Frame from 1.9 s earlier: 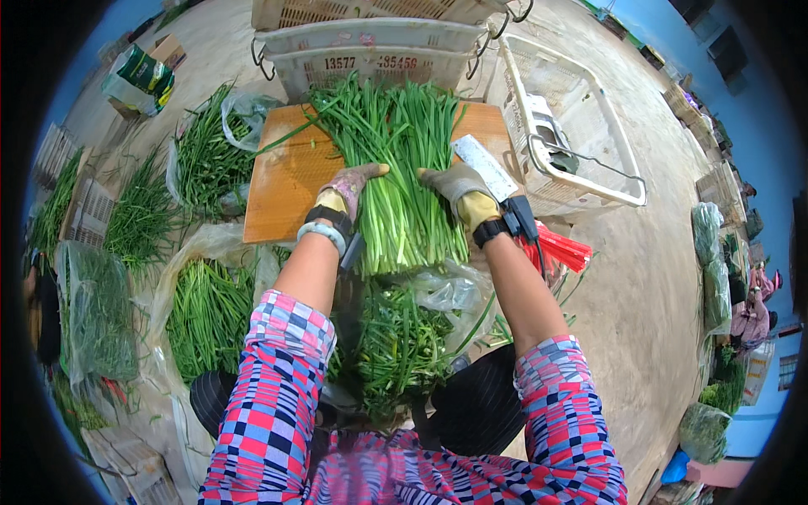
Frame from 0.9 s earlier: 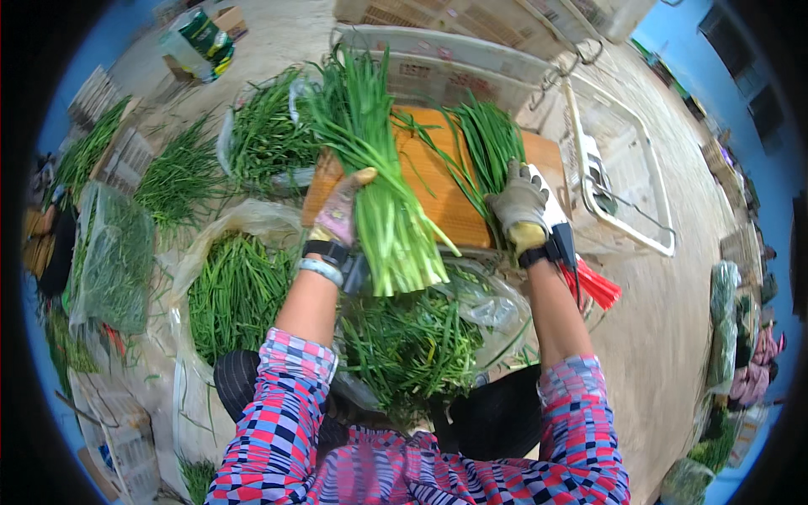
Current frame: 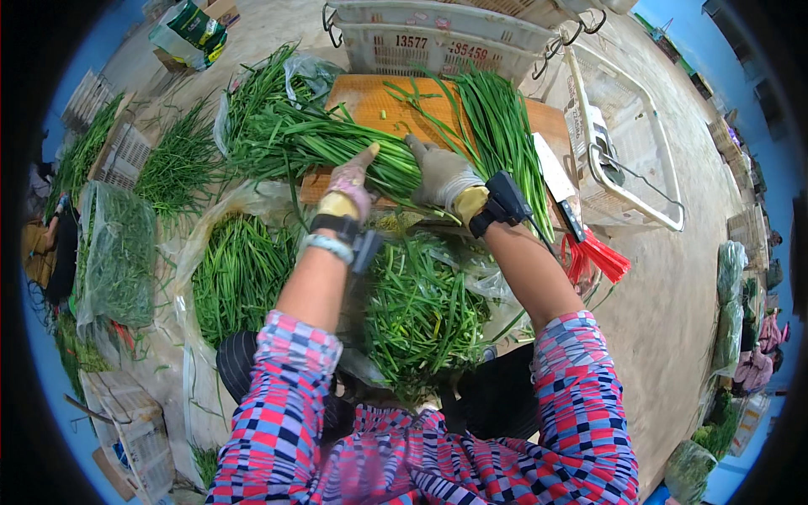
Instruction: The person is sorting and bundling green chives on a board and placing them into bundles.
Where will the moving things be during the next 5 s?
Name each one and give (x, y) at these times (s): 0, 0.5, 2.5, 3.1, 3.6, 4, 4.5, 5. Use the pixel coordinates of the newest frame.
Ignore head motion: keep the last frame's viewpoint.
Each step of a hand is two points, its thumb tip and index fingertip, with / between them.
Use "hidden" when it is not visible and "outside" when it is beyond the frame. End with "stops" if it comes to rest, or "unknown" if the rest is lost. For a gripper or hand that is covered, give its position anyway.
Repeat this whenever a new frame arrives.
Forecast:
bunch of green chives: (331, 145) (355, 158) (365, 161) (368, 155) (357, 150) (354, 157) stops
black-handled cleaver: (557, 183) (557, 183) (557, 183) (557, 183) (557, 183) (559, 178) (571, 194) (450, 186)
left hand: (389, 174)/(376, 158) (384, 207)/(415, 139) (388, 215)/(397, 207) (427, 211)/(451, 179) (410, 203)/(451, 140) (411, 207)/(439, 145) (412, 197)/(413, 162) (419, 179)/(421, 160)
right hand: (422, 196)/(419, 138) (456, 187)/(471, 165) (454, 208)/(450, 209) (438, 211)/(443, 203) (448, 209)/(451, 206) (568, 213)/(570, 201) (562, 231)/(572, 221) (448, 238)/(461, 228)

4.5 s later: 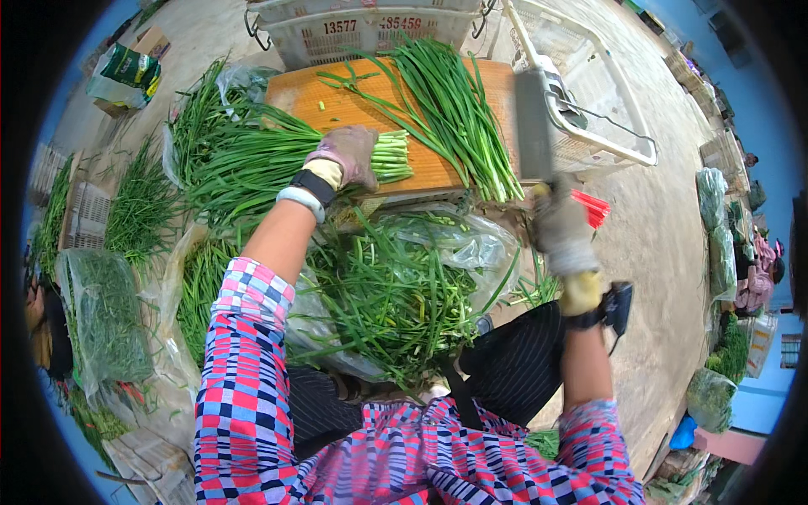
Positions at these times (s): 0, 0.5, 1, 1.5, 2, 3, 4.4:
bunch of green chives: (297, 160) (298, 160) (294, 163) (295, 165) (277, 167) (174, 133) (270, 5)
black-handled cleaver: (535, 145) (403, 162) (410, 165) (399, 159) (427, 148) (453, 110) (517, 120)
left hand: (368, 182)/(363, 146) (373, 162)/(371, 142) (365, 160)/(363, 136) (365, 181)/(373, 147) (349, 175)/(358, 148) (137, 68)/(136, 44) unknown
right hand: (533, 186)/(542, 173) (413, 217)/(426, 203) (421, 214)/(436, 202) (414, 197)/(424, 189) (460, 186)/(457, 173) (470, 143)/(470, 118) (435, 171)/(437, 160)

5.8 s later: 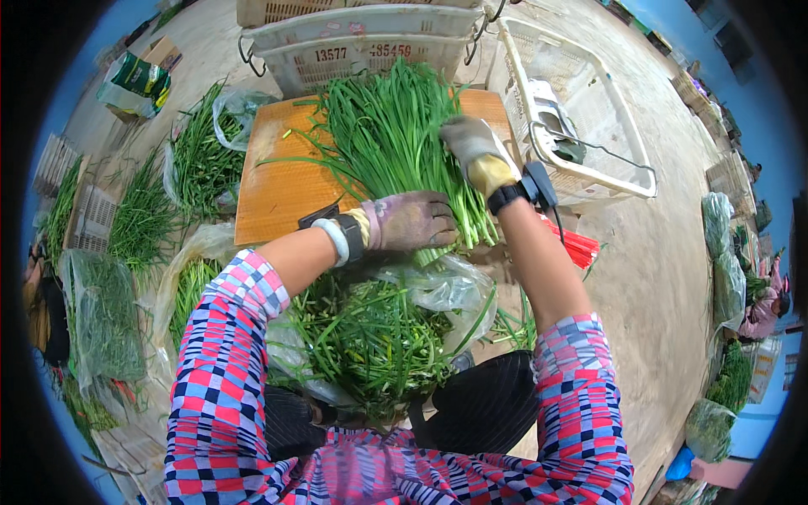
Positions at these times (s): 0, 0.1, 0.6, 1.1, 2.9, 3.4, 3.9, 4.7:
bunch of green chives: (394, 149) (388, 150) (394, 158) (397, 157) (401, 136) (425, 152) (414, 166) (386, 158)
left hand: (435, 233)/(454, 230) (440, 234)/(460, 231) (405, 233)/(456, 210) (410, 165)/(399, 186) (412, 153)/(410, 163) (438, 172)/(394, 155) (379, 164)/(368, 148) (388, 176)/(365, 152)
right hand: (445, 133)/(443, 133) (431, 130)/(432, 125) (469, 169)/(487, 159) (425, 145)/(435, 167) (411, 125)/(407, 145) (440, 152)/(460, 152) (407, 153)/(421, 164) (423, 237)/(423, 228)

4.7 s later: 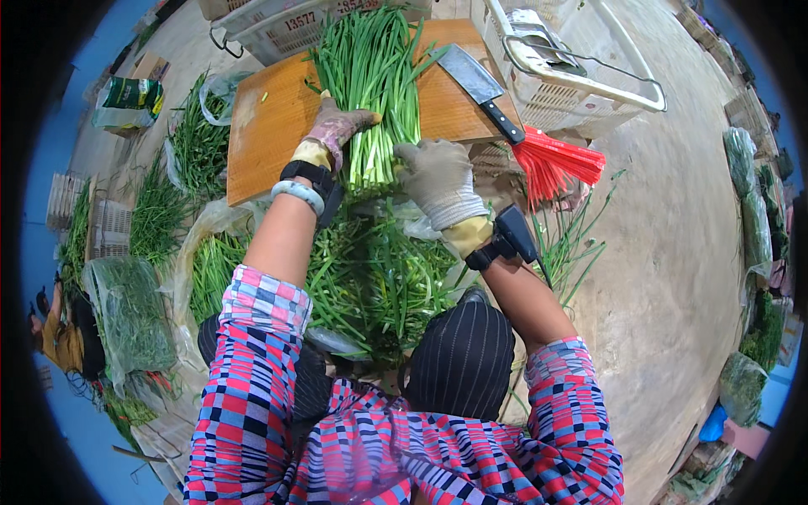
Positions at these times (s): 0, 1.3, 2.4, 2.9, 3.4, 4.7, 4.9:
bunch of green chives: (372, 98) (392, 100) (378, 103) stops
red twist tie: hidden hidden (546, 109) (578, 71) (356, 238) (345, 140) (329, 137)
left hand: (373, 113)/(351, 96) (361, 99)/(337, 88) (330, 130)/(320, 120) (316, 155)/(316, 145) (373, 240)/(388, 219) (351, 141)/(351, 144) (342, 136)/(331, 149)
right hand: (409, 163)/(408, 154) (532, 198)/(537, 199) (549, 148)/(558, 153) (576, 133)/(575, 136) (454, 232)/(459, 228) (457, 147)/(464, 146) (452, 136)/(459, 140)

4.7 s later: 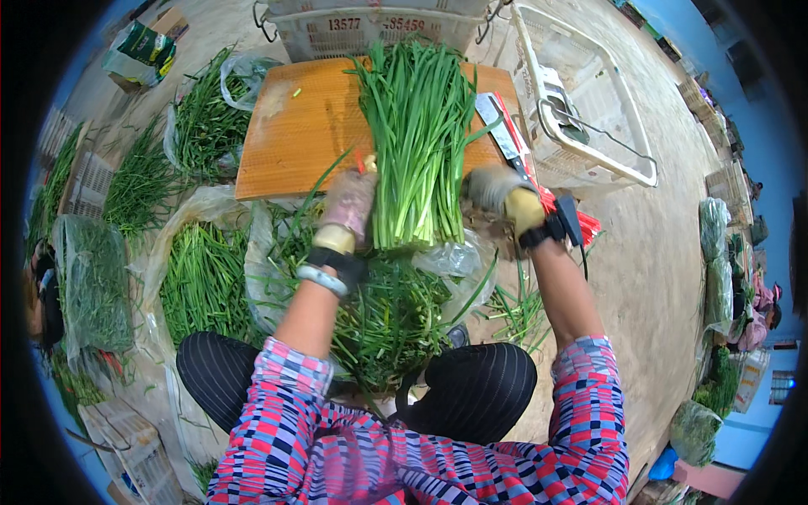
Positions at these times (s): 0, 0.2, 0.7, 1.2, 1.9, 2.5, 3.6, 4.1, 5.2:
bunch of green chives: (417, 141) (417, 141) (408, 135) (419, 132) (418, 137) (411, 139) (429, 146) (368, 97) (253, 23)
red twist tie: (362, 163) (346, 156) (428, 156) (444, 166) (445, 173) hidden (433, 168) hidden (256, 1)
left hand: (372, 166)/(368, 169) (361, 159)/(344, 168) (431, 157)/(416, 154) (440, 161)/(428, 157) (437, 177)/(435, 169) (432, 168)/(429, 165) (423, 160)/(419, 151) (289, 129)/(310, 124) (260, 169)/(347, 129)
right hand: (465, 192)/(469, 191) (463, 180)/(467, 185) (446, 167)/(456, 168) (447, 175)/(452, 172) (445, 178)/(444, 174) (438, 167)/(439, 163) (426, 165)/(428, 155) (390, 151)/(393, 148) outside

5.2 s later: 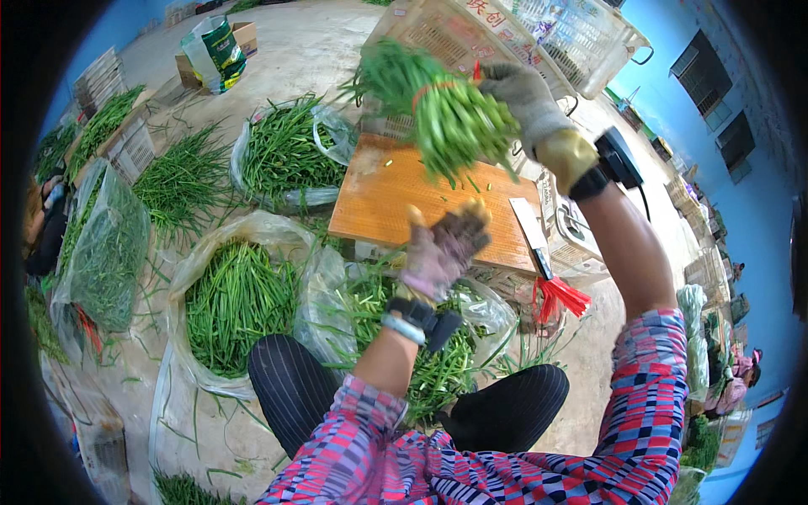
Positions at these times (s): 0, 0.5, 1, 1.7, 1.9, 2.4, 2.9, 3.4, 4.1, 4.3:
bunch of green chives: (432, 104) (375, 176) (421, 73) (399, 216) (405, 215) (387, 209) (386, 213) (391, 212) (385, 190) (387, 171)
black-handled cleaver: (530, 234) (530, 234) (530, 234) (530, 234) (532, 221) (515, 229) (496, 239) (478, 221) (527, 225) hidden
red twist tie: (436, 87) (470, 224) (470, 69) (431, 217) (446, 196) hidden hidden hidden (412, 194) (403, 161)
left hand: (412, 209)/(472, 203) (399, 212)/(409, 191) (384, 205)/(420, 199) (437, 243)/(442, 239) (461, 254)/(461, 198) (446, 239)/(446, 206) (440, 222)/(443, 214) (447, 242)/(449, 210) (398, 208)/(410, 173) (391, 180)/(415, 136)
right hand: (473, 82)/(475, 80) (470, 193)/(474, 185) (458, 71)/(460, 66) (468, 220)/(467, 207) (516, 244)/(518, 225) (509, 255)/(512, 245) (482, 278)/(487, 276) (467, 253)/(468, 252) (506, 239)/(524, 217) (506, 134)/(511, 114)

